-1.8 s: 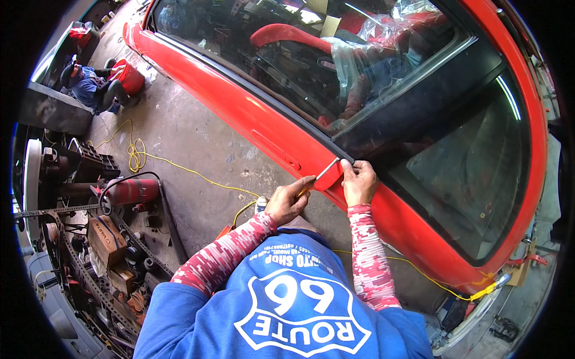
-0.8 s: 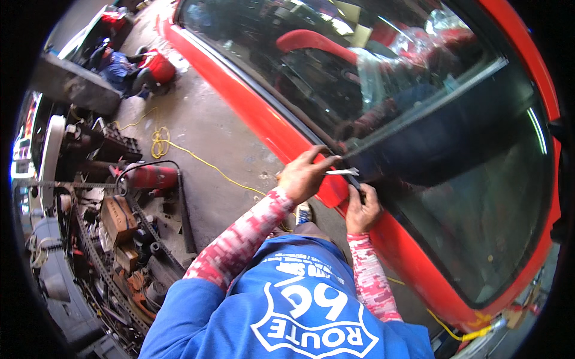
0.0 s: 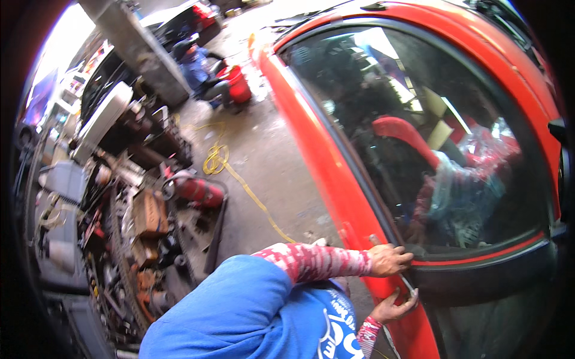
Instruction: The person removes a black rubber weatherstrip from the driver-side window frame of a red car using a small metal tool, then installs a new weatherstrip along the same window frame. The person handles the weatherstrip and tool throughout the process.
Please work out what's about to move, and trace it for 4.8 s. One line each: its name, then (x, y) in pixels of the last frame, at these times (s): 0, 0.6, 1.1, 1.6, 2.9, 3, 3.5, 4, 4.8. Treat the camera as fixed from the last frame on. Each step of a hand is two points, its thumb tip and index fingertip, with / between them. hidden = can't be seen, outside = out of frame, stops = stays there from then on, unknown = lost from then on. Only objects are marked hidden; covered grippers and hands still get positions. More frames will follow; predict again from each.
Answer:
small metal pry tool with amber handle: (394, 267) (393, 266) (392, 267) (549, 139) hidden hidden hidden (551, 116) (551, 116)
long black rubber weatherstrip: (349, 166) (346, 160) (347, 167) (356, 185) (371, 196) (360, 168) (367, 183) (355, 169) (346, 160)
left hand: (396, 272)/(406, 265) (395, 273)/(404, 267) (391, 272)/(403, 266) (545, 141)/(550, 138) (548, 178)/(556, 171) (485, 224)/(494, 226) (388, 274)/(411, 265) (395, 272)/(407, 267) (397, 278)/(406, 271)
right hand: (400, 287)/(417, 289) (402, 291)/(414, 292) (406, 288)/(408, 293) (407, 285)/(407, 290) (405, 290)/(408, 289) (405, 290)/(407, 290) (406, 292)/(408, 292) (408, 287)/(419, 283) (408, 278)/(410, 280)

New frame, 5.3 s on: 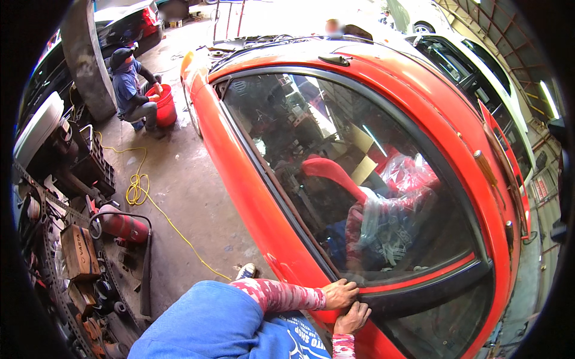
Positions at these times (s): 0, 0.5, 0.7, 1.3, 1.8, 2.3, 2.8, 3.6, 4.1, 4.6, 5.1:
long black rubber weatherstrip: (277, 205) (281, 201) (281, 201) (290, 210) (275, 199) (275, 200) (276, 202) (278, 199) stops
left hand: (346, 303)/(347, 299) (348, 300)/(352, 298) (349, 299)/(353, 295) (351, 300)/(351, 297) (344, 303)/(345, 299) (343, 296)/(346, 293) (345, 296)/(348, 292) (346, 294)/(346, 291) (342, 293)/(348, 289) (343, 293)/(354, 285) (334, 276)/(343, 268)
right hand: (350, 307)/(352, 308) (355, 306)/(356, 306) (355, 306)/(357, 305) (356, 308)/(359, 305) (351, 302)/(355, 300) (351, 303)/(355, 298) (347, 303)/(352, 299) (351, 300)/(354, 299) (351, 297)/(352, 295) (354, 295)/(357, 293) (352, 293)/(357, 288)

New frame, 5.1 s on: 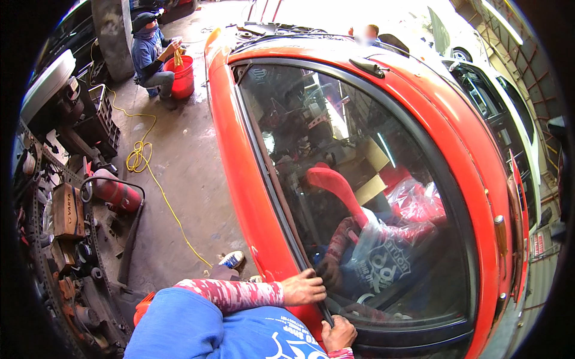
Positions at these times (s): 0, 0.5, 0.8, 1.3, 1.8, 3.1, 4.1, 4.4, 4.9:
long black rubber weatherstrip: (274, 205) (271, 201) (271, 200) (269, 196) (263, 179) (262, 180) (260, 179) (262, 177) (261, 172)
left hand: (312, 300)/(323, 294) (312, 291)/(316, 286) (313, 291)/(315, 287) (306, 290)/(317, 286) (284, 260)/(298, 257) (283, 262)/(300, 255) (279, 249)/(295, 245) stops
right hand: (325, 322)/(332, 318) (313, 314)/(325, 313) (315, 309)/(321, 306) (313, 303)/(319, 301) (298, 283)/(307, 278) (294, 274)/(301, 273) (290, 266)/(297, 269) stops

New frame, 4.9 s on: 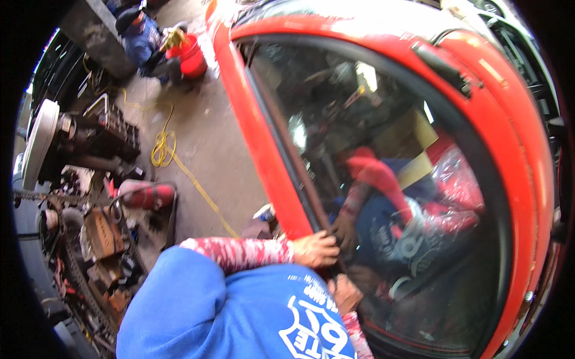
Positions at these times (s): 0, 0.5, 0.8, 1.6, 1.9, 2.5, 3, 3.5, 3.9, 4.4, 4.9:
long black rubber weatherstrip: (293, 175) (297, 187) (298, 186) (291, 183) (288, 184) (287, 186) (290, 184) (297, 191) (287, 174) (293, 181) (295, 180)
left hand: (319, 267)/(334, 260) (332, 241)/(321, 250) (325, 237)/(320, 248) (328, 250)/(320, 253) (312, 263)/(316, 254) (308, 263)/(315, 253) (320, 261)/(312, 252) (319, 230)/(314, 239) (319, 253)/(328, 242) (318, 260)/(324, 257) (319, 258)/(326, 256)
right hand: (328, 282)/(338, 280) (327, 276)/(334, 275) (322, 269)/(330, 271) (320, 271)/(327, 272) (318, 272)/(326, 273) (316, 274)/(324, 274) (319, 273)/(326, 275) (320, 269)/(329, 271) (326, 274)/(331, 276) (326, 273)/(330, 269) (328, 267)/(333, 264)

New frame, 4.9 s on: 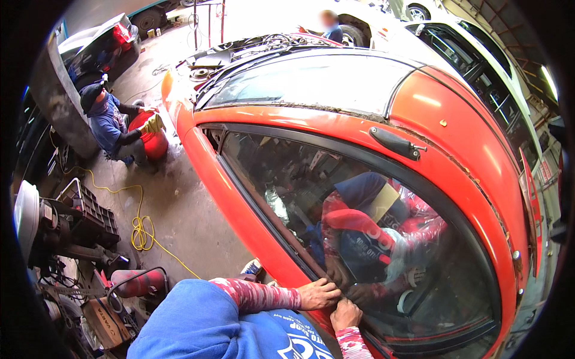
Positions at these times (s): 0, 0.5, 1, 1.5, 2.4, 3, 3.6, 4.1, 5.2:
long black rubber weatherstrip: (286, 247) (288, 248) (290, 250) (294, 257) (288, 258) (287, 258) (292, 261) (295, 265) (293, 270)
left hand: (328, 305)/(333, 301) (331, 304)/(336, 300) (329, 305)/(336, 300) (337, 302)/(338, 297) (332, 295)/(328, 301) (323, 295)/(316, 299) (318, 286)/(318, 295) (318, 287)/(318, 296) (320, 295)/(313, 296)
right hand: (338, 308)/(341, 305) (339, 309)/(341, 309) (338, 310)/(342, 308) (339, 311)/(344, 308) (332, 313)/(340, 310) (322, 311)/(331, 313) (326, 311)/(331, 310) (328, 313)/(331, 311) (325, 312)/(326, 307)

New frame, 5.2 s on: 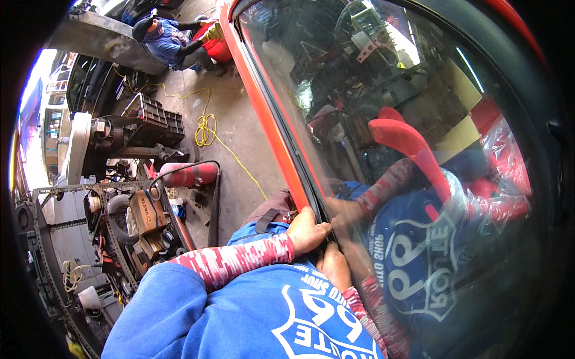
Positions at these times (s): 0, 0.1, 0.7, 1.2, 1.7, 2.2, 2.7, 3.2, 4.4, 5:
long black rubber weatherstrip: (304, 180) (304, 179) (306, 179) (308, 180) (307, 184) (305, 177) (304, 175) (307, 178) (300, 152) (296, 155)
left hand: (325, 223)/(320, 220) (325, 223)/(319, 221) (332, 227)/(318, 223) (326, 222)/(327, 222) (331, 229)/(334, 225) (319, 193)/(329, 210) (319, 195)/(328, 213) (319, 195)/(325, 216) (320, 196)/(320, 201) (318, 193)/(320, 200)
right hand: (316, 246)/(326, 240) (316, 246)/(325, 239) (322, 251)/(329, 242) (319, 244)/(328, 246) (327, 258)/(332, 254) (325, 258)/(333, 259) (324, 259)/(332, 258) (324, 259)/(332, 251) (313, 217)/(321, 224) (312, 218)/(318, 224)

